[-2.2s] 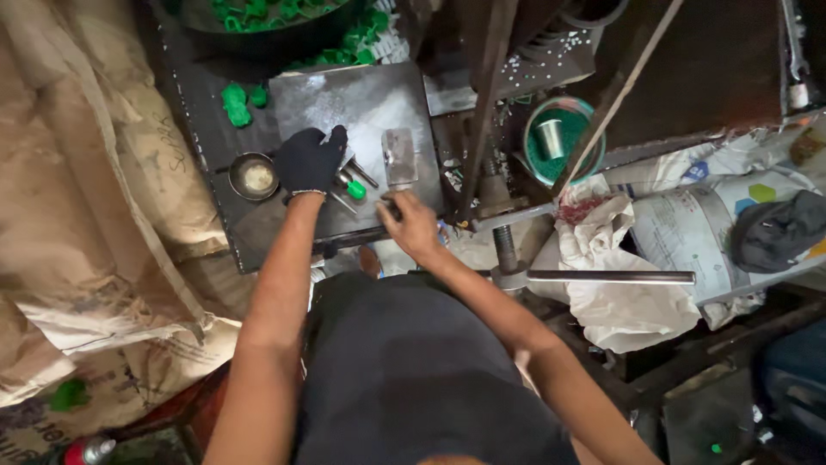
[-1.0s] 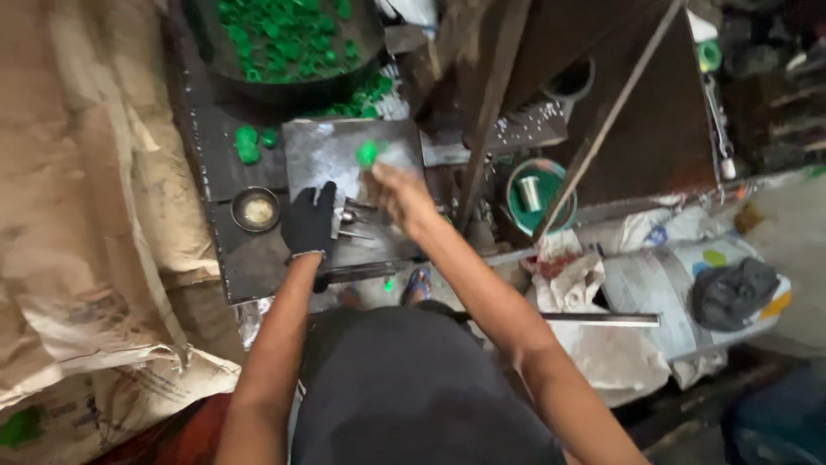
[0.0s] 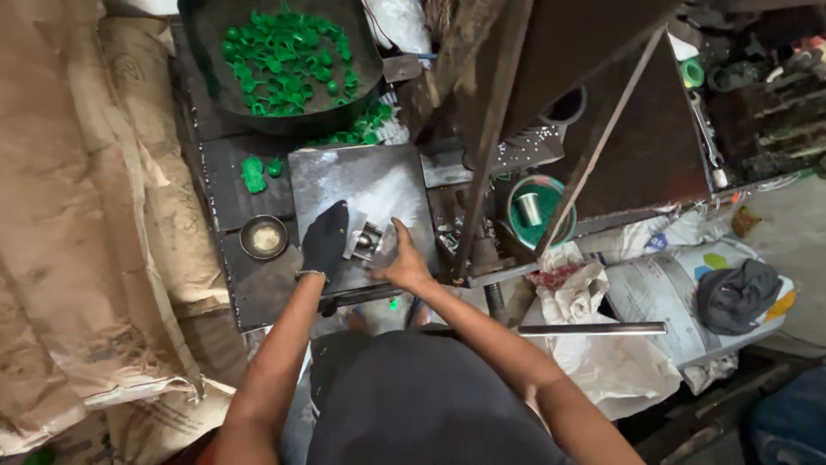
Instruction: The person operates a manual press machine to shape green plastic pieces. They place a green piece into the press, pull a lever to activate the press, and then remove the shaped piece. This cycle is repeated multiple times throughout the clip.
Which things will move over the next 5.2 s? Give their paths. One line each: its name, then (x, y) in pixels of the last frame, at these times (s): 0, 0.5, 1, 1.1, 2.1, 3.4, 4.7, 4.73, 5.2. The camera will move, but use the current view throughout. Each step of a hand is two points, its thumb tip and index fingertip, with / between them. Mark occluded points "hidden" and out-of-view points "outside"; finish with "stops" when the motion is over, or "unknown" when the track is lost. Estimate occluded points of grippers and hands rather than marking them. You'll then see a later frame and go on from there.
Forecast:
steel mold half with pins: (354, 235) (374, 234) (400, 184) (410, 174) hidden hidden hidden hidden hidden
steel mold cavity block: (385, 245) (404, 250) (430, 196) (437, 187) hidden hidden hidden hidden hidden
steel clamp screw with crossbar handle: (523, 329) (523, 329) (523, 329) (523, 329) (523, 329) (505, 334) (528, 334) stops
left hand: (343, 211)/(340, 208) (398, 285)/(343, 234) (435, 212)/(388, 182) (436, 215)/(390, 177) (458, 184)/(445, 164) (423, 358)/(411, 350) (466, 226)/(470, 224) (466, 227)/(470, 225) (470, 228)/(474, 238)
right hand: (373, 277)/(398, 218) (468, 264)/(471, 254) (496, 240)/(499, 233) (495, 239)/(498, 232) (493, 238)/(495, 232) (508, 319)/(491, 314) outside outside outside

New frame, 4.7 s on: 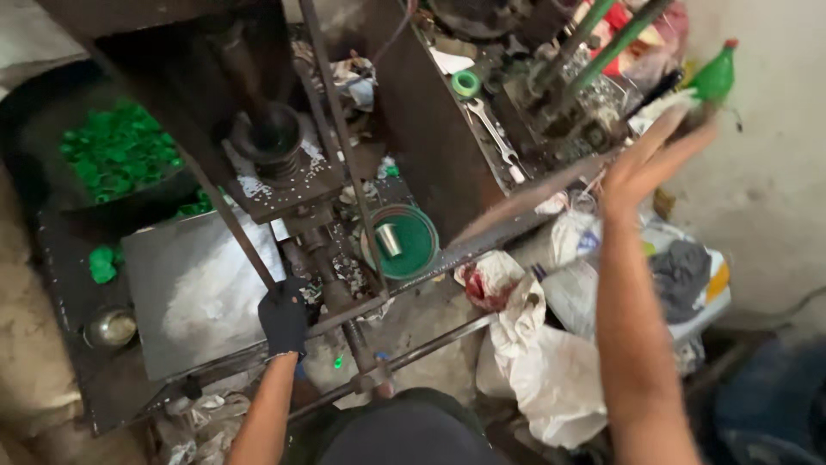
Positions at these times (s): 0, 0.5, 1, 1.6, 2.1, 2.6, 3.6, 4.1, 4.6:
long green press lever: (612, 46) (659, 27) (639, 48) (627, 62) (627, 69) (626, 79) (639, 58) (653, 18) (653, 18)
right hand: (662, 122)/(695, 117) (619, 34)/(628, 31) (623, 28)/(632, 26) (629, 17)/(627, 28) (637, 21)/(628, 27) (639, 30)/(625, 34) (626, 31)/(631, 28) (670, 104)/(673, 118) (673, 96)/(678, 118)

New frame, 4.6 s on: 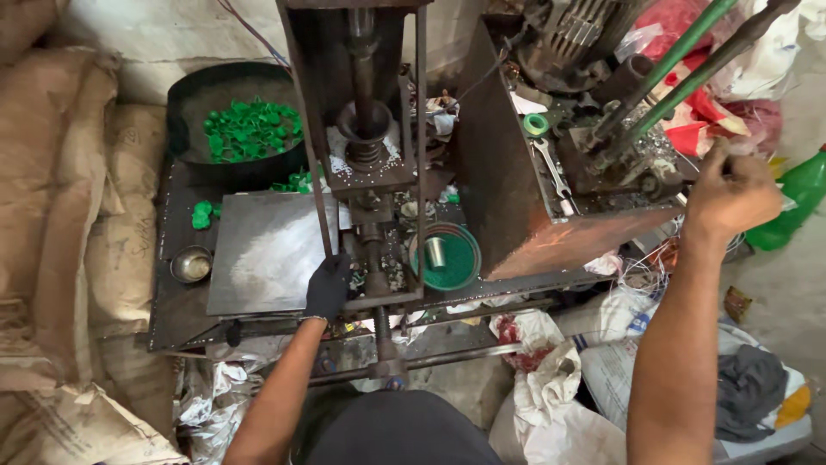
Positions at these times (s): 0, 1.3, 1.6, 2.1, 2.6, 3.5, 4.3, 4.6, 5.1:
steel mold cavity block: hidden hidden hidden hidden hidden hidden (285, 252) (264, 247) (275, 255)
steel clamp screw with crossbar handle: (388, 368) (389, 369) (388, 364) (399, 381) (397, 379) (399, 359) stops
left hand: (349, 262)/(345, 260) (300, 378)/(294, 377) (306, 378)/(301, 375) (331, 374)/(331, 370) (247, 366)/(249, 371) (364, 223)/(366, 218) (285, 271)/(265, 242) (243, 271)/(245, 269) (251, 245)/(252, 251)
right hand: (720, 155)/(723, 176) (531, 324)/(517, 338) (527, 323)/(515, 337) (322, 372)/(326, 377) (280, 373)/(285, 364) (402, 221)/(399, 222) (352, 240)/(353, 235) (271, 270)/(287, 241) (262, 271)/(284, 223)

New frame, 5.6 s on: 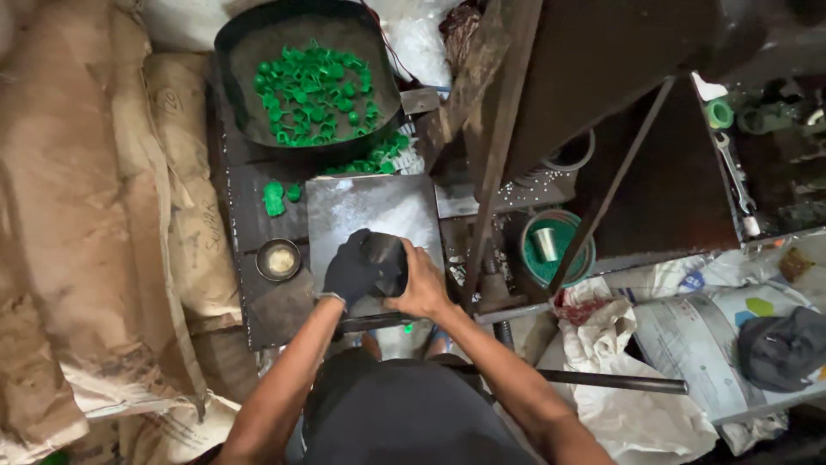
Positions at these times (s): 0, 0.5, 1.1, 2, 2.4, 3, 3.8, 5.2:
steel mold half with pins: (374, 251) (391, 261) (360, 252) (369, 262) (365, 263) (360, 267) (358, 281) (388, 263)
steel mold cavity block: (392, 267) (403, 271) (379, 272) (418, 255) (414, 254) (414, 254) (414, 254) (409, 277)
green molded plastic cap: hidden hidden (366, 262) (378, 278) (375, 278) (408, 307) hidden hidden
left hand: (386, 268)/(367, 227) (408, 275)/(382, 235) (373, 225)/(357, 230) (368, 228)/(350, 237) (366, 227)/(348, 236) (362, 230)/(345, 239) (349, 248)/(341, 252) (377, 255)/(383, 235)
right hand: (388, 302)/(404, 238) (378, 294)/(414, 247) (368, 302)/(402, 242) (410, 281)/(432, 234) (378, 293)/(387, 274) (408, 315)/(405, 307) (387, 193)/(388, 176) (397, 307)/(434, 256)

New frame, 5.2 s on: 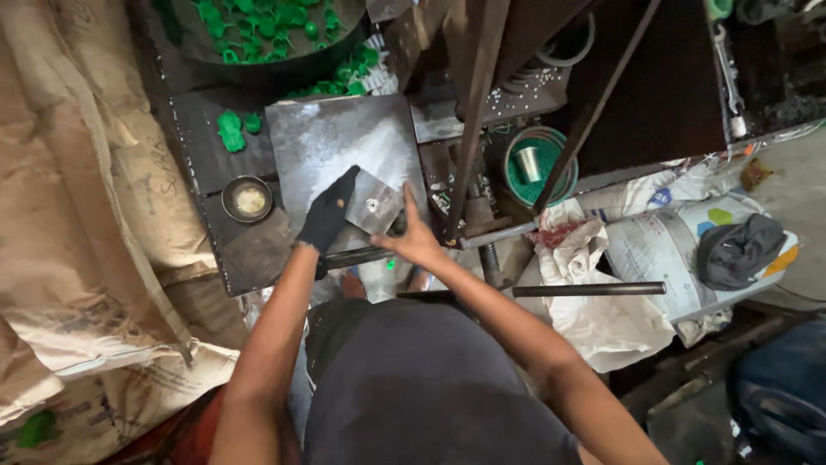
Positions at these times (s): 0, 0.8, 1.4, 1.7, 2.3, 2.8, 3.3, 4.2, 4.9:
steel mold half with pins: (363, 196) (387, 144) (421, 125) (421, 123) hidden hidden hidden hidden hidden
steel mold cavity block: (386, 211) (411, 160) (445, 122) (445, 120) hidden hidden hidden hidden hidden
steel clamp screw with crossbar handle: (501, 292) (501, 292) (501, 292) (501, 292) (501, 292) (501, 292) (483, 295) (476, 290) (494, 289)
left hand: (349, 189)/(355, 166) (424, 182)/(370, 149) (426, 151)/(396, 96) (428, 153)/(409, 122) (455, 142)/(437, 130) (390, 170)/(393, 164) (381, 214)/(382, 206) (412, 326)/(399, 322) (442, 238)/(429, 218)
right hand: (375, 242)/(412, 186) (490, 196)/(496, 190) (488, 200)/(493, 193) (487, 202)/(492, 196) (485, 203)/(490, 197) (494, 215)/(499, 213) (517, 266)/(521, 260) (627, 230)/(615, 247) (603, 225)/(607, 230)

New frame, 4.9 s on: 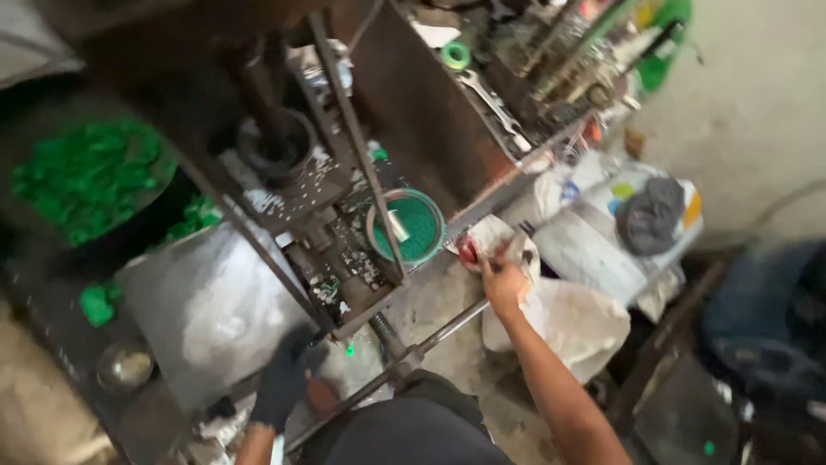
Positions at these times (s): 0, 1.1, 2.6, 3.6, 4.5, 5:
long green press lever: (596, 36) (615, 13) (621, 25) (622, 24) outside outside
left hand: (313, 343)/(301, 327) (316, 303)/(328, 303) (313, 299)/(328, 306) (318, 303)/(328, 299) stops
right hand: (481, 259)/(491, 261) outside outside outside (666, 56)/(670, 75) (670, 58)/(670, 78)

